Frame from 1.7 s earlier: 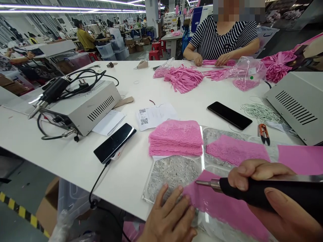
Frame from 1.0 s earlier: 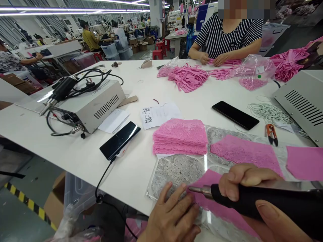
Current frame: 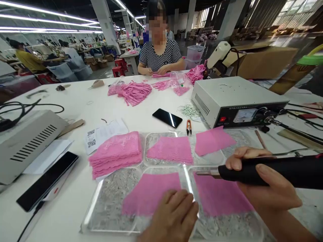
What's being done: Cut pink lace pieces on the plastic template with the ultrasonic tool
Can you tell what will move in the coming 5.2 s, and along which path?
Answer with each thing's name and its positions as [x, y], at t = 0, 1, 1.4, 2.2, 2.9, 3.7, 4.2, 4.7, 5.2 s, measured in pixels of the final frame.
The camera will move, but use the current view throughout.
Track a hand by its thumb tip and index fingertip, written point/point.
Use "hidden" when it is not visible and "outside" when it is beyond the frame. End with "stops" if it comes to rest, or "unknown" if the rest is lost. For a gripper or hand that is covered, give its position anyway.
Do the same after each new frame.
black handheld ultrasonic tool: [265, 173] [259, 169] [264, 172] [273, 176] [277, 185] [287, 177] [321, 174] outside [320, 180]
left hand: [196, 211]/[198, 206] [221, 230]/[217, 206] [220, 240]/[214, 219] outside/[213, 223] [218, 240]/[213, 221] [201, 203]/[205, 187] [204, 203]/[204, 186] [204, 201]/[206, 188] [204, 202]/[204, 189]
right hand: [257, 164]/[251, 161] [246, 160]/[242, 158] [262, 166]/[254, 163] [267, 169]/[258, 166] [269, 180]/[262, 179] [275, 170]/[270, 165] [309, 166]/[304, 161] [320, 170]/[312, 165] [315, 173]/[308, 165]

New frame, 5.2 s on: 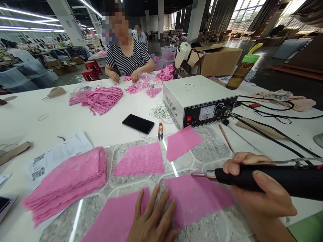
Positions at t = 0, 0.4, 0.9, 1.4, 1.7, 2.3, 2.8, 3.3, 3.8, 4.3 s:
black handheld ultrasonic tool: [260, 179] [270, 177] [293, 185] [312, 187] [303, 183] [281, 174] [301, 177] [307, 184] [318, 185] outside
left hand: [174, 221]/[175, 203] [170, 219]/[173, 202] [190, 178]/[191, 178] [190, 169]/[196, 166] [197, 179]/[204, 176] [198, 181]/[202, 175] [203, 186]/[204, 177] [209, 190]/[207, 177] [206, 188]/[207, 177] [210, 189]/[210, 178]
right hand: [256, 171]/[250, 165] [265, 168]/[261, 164] [285, 174]/[275, 169] [298, 177]/[284, 170] [295, 173]/[283, 167] [272, 166]/[267, 162] [301, 169]/[288, 167] [302, 176]/[289, 172] [302, 176]/[292, 173] outside/[317, 182]

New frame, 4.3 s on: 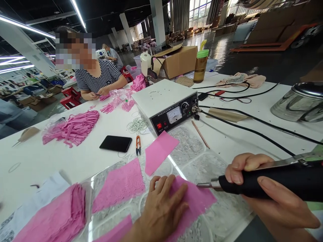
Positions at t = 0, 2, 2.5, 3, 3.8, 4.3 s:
black handheld ultrasonic tool: [265, 183] hidden [211, 182] stops
pink lace piece with lining: [115, 232] [115, 232] [115, 232] [115, 232] outside outside
pink lace piece with lining: [188, 203] [186, 207] [175, 192] outside outside outside
left hand: [185, 200]/[187, 186] [178, 188]/[179, 189] [204, 195]/[204, 192] outside/[100, 241] outside outside

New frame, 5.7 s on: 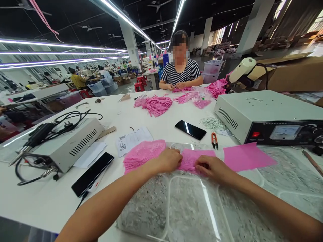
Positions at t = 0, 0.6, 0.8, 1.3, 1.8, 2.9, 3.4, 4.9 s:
pink lace piece: [194, 160] [193, 160] [195, 159] [192, 161] [187, 191] [193, 207] stops
left hand: [182, 166]/[180, 161] [179, 157]/[178, 163] [181, 156]/[180, 162] [178, 161]/[179, 163] [164, 195]/[177, 193] [176, 164]/[175, 168] [175, 162]/[174, 166] [169, 170]/[170, 174]
right hand: [197, 166]/[198, 170] [198, 164]/[195, 166] [192, 167]/[190, 161] [195, 164]/[190, 167] [207, 198]/[198, 201] [183, 167]/[190, 171] [181, 166]/[187, 169] [178, 165]/[180, 164]

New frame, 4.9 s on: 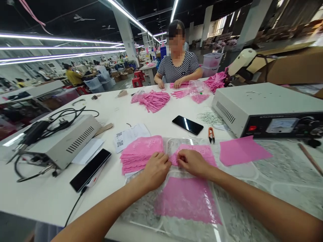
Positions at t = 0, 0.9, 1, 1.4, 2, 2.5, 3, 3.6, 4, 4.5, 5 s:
pink lace piece: [196, 155] [196, 155] [196, 155] [196, 155] [193, 155] [195, 156] [237, 155] [268, 203] [265, 204] [262, 208] [262, 208]
left hand: [165, 165]/[166, 169] [171, 161]/[170, 165] [169, 160]/[169, 164] [171, 157]/[171, 161] [173, 164]/[169, 167] [191, 168]/[180, 162] [217, 166]/[214, 167] [236, 209]/[241, 213] [227, 183]/[230, 184] [225, 158]/[222, 153] [226, 157]/[222, 153]
right hand: [174, 161]/[176, 159] [175, 163]/[178, 162] [175, 163]/[178, 163] [174, 162]/[178, 162] [174, 158]/[176, 159] [190, 146]/[193, 149] [268, 150]/[263, 154] [317, 216]/outside [300, 203]/[297, 208] [243, 158]/[237, 156] [232, 157]/[233, 157]

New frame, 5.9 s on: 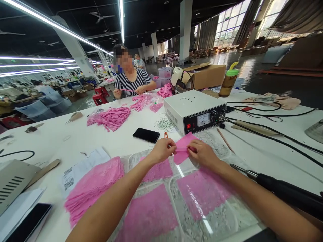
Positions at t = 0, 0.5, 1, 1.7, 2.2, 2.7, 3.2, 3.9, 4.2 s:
plain pink lining piece: [183, 149] [165, 172] [149, 220] [148, 204] stops
plain pink lining piece: [184, 146] [163, 171] [143, 219] [165, 205] [207, 182] [207, 183] [209, 184] [212, 172] [210, 180]
left hand: [180, 148]/[178, 146] [146, 178]/[149, 181] outside [168, 181]/[175, 181] [209, 222]/[205, 206] [196, 204]/[192, 198] [217, 227]/[203, 204] [191, 179]/[193, 178] [190, 188]/[193, 191]
right hand: [185, 149]/[186, 146] [180, 174]/[180, 179] [161, 230]/[156, 240] [167, 180]/[170, 184] [218, 168]/[218, 170] [222, 173]/[220, 172] [224, 172]/[219, 170] [222, 165]/[217, 161] [222, 170]/[217, 167]

